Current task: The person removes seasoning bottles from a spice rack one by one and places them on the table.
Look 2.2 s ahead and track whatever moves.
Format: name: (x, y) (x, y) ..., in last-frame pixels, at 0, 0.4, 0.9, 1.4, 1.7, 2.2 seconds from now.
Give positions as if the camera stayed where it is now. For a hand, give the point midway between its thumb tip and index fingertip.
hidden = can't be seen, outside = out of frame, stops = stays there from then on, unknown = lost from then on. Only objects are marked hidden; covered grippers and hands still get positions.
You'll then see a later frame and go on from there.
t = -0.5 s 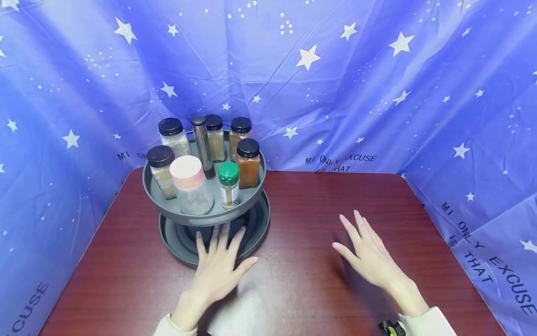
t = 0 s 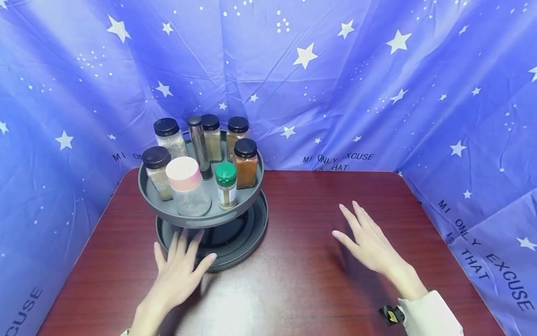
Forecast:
left hand: (214, 243) (180, 240) (151, 227) (133, 202) (130, 187) (134, 167)
right hand: (345, 220) (338, 211) (324, 186) (305, 160) (304, 155) (298, 147)

